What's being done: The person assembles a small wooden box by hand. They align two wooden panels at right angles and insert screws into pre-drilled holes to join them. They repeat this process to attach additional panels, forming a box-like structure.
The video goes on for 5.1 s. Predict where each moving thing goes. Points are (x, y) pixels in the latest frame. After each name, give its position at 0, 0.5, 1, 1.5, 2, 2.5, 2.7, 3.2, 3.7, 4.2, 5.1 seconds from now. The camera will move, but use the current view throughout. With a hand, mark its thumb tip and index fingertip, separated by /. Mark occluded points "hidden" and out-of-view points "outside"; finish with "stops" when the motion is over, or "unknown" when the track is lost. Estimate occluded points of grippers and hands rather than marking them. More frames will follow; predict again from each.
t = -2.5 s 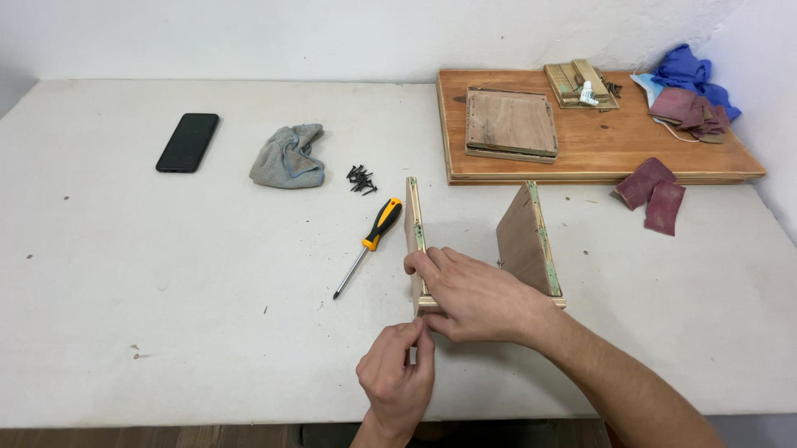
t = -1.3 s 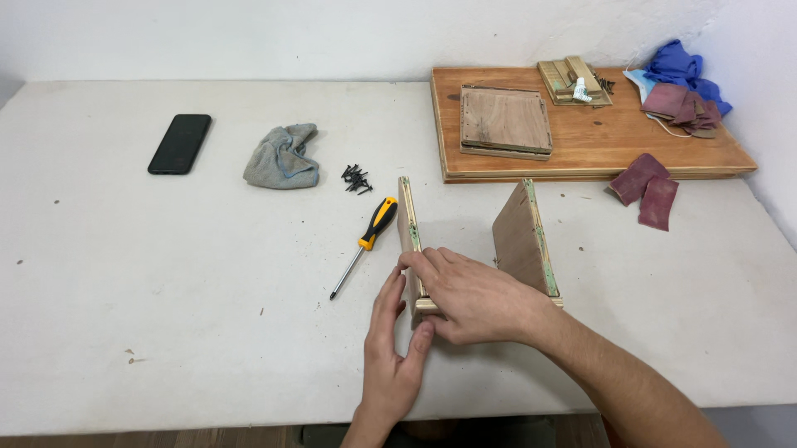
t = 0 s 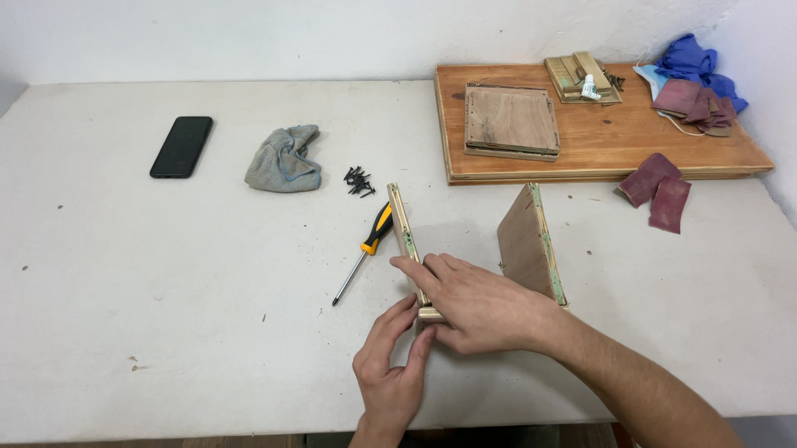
left hand: (429, 329)/(419, 307) (427, 331)/(416, 324) (421, 200)/(405, 183) (414, 201)/(411, 191) (421, 200)/(421, 188) (421, 200)/(423, 186) (422, 202)/(425, 187) (419, 206)/(414, 185) (433, 346)/(424, 340) (423, 348)/(431, 343) (430, 345)/(434, 351)
right hand: (431, 329)/(396, 266) (435, 335)/(405, 275) (450, 336)/(421, 282) (439, 333)/(420, 285) (440, 333)/(413, 279) (438, 332)/(418, 283) (439, 333)/(423, 287) (439, 334)/(426, 295) (430, 336)/(414, 292) (441, 338)/(406, 284) (439, 337)/(398, 278)

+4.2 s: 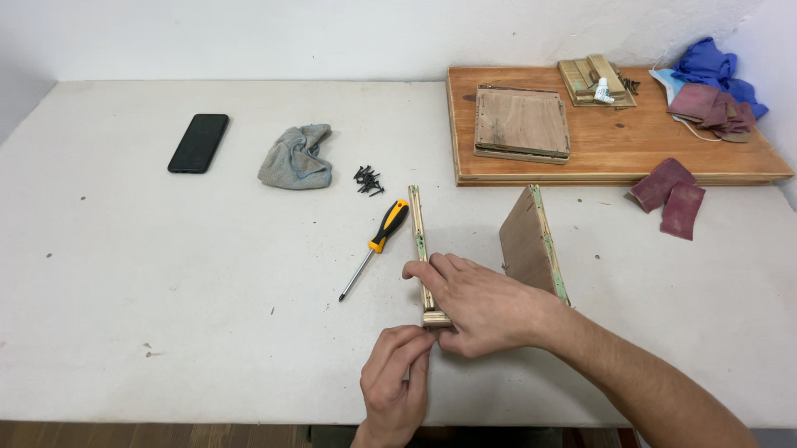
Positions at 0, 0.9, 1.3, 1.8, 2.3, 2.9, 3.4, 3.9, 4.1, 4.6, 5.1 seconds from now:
left hand: (423, 342)/(432, 338) (431, 340)/(435, 346) (436, 340)/(432, 345) (428, 335)/(438, 358) (431, 337)/(436, 349) (430, 339)/(437, 354) (425, 334)/(436, 358) (430, 340)/(437, 367) (427, 336)/(431, 348) (421, 196)/(413, 196) (416, 200)/(412, 211)

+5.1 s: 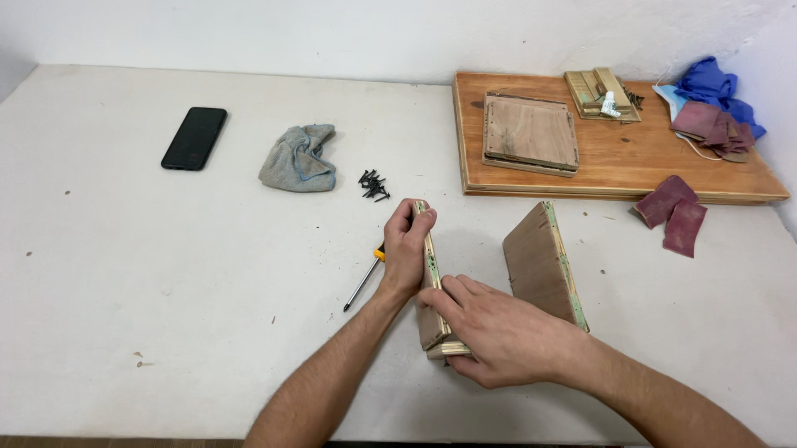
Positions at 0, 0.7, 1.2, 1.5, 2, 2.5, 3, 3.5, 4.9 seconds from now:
plywood side panel: (431, 273) (432, 270) (432, 280) (432, 282) (435, 291) (433, 291) (434, 294) (432, 293) (427, 290)
left hand: (431, 210)/(426, 222) (430, 214)/(430, 224) (432, 217)/(434, 228) (429, 224)/(429, 235) (430, 228)/(433, 236) (427, 228)/(431, 238) (426, 225)/(434, 231) (424, 227)/(432, 234) (465, 394)/(454, 387)
right hand: (453, 361)/(426, 311) (458, 363)/(429, 314) (458, 368)/(427, 317) (456, 377)/(423, 316) (458, 384)/(443, 337) (459, 381)/(447, 343) (460, 384)/(443, 343) stops

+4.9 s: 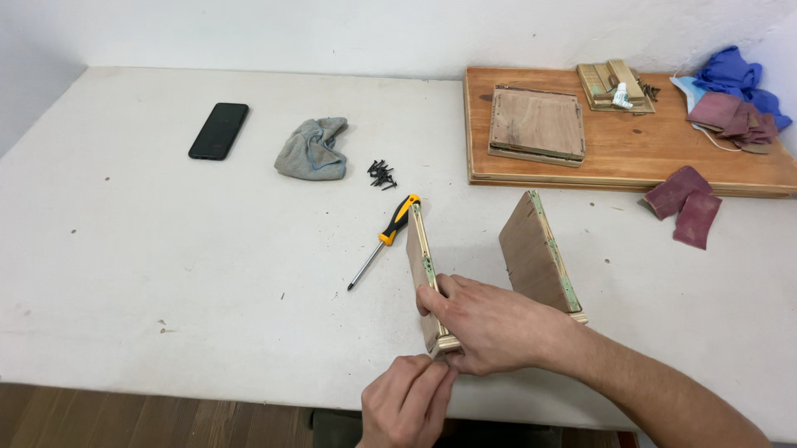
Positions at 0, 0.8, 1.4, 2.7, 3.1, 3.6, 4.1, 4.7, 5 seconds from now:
left hand: (448, 361)/(437, 354) (442, 365)/(460, 358) (448, 361)/(455, 356) (444, 351)/(446, 353) (454, 357)/(452, 361) (447, 356)/(453, 354) stops

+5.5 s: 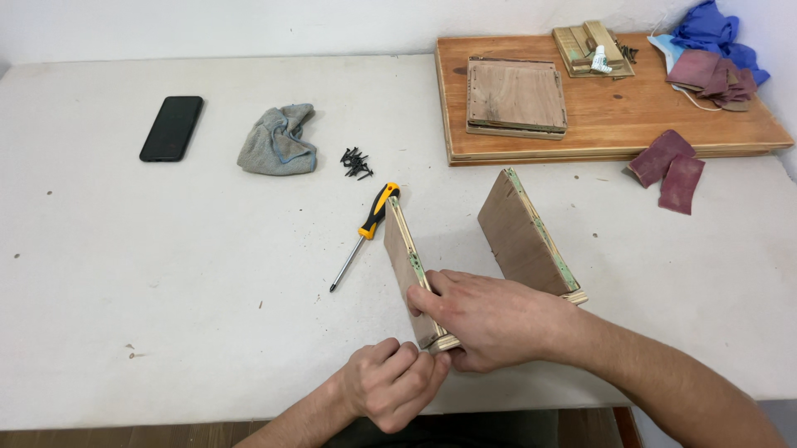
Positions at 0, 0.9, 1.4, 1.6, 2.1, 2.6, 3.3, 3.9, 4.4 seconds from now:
plywood side panel: (403, 261) (404, 262) (399, 252) (403, 245) (434, 222) (435, 297) (432, 288) (426, 283) (431, 282)
joined plywood panel assembly: (524, 248) (527, 249) (506, 295) (529, 283) (529, 313) (518, 257) stops
left hand: (443, 356)/(442, 360) (444, 366)/(461, 360) (467, 356)/(443, 321) (476, 346)/(460, 321) (483, 306)/(466, 289) (454, 207)/(451, 219) (449, 202)/(442, 218) stops
right hand: (448, 358)/(426, 314) (460, 353)/(429, 319) (503, 367)/(455, 265) (542, 331)/(533, 264) (567, 294)/(569, 279) (535, 209)/(530, 207) (415, 336)/(491, 267) (430, 315)/(465, 278) (434, 315)/(463, 289)

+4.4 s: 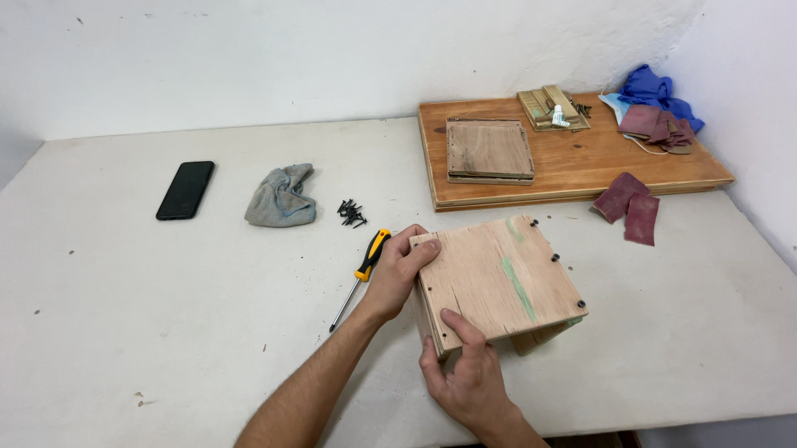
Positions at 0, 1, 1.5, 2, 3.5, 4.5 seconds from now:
black screw: hidden (355, 223) (431, 289) (459, 339) hidden hidden
left hand: (437, 242)/(427, 257) (344, 232)/(343, 235) (422, 283)/(423, 278) (455, 334)/(458, 338) (465, 353)/(456, 314) (469, 356)/(457, 316)
right hand: (428, 343)/(451, 316) (467, 410)/(526, 347) (473, 397)/(515, 337) (428, 369)/(475, 310) (460, 343)/(454, 333) (455, 346)/(472, 337)

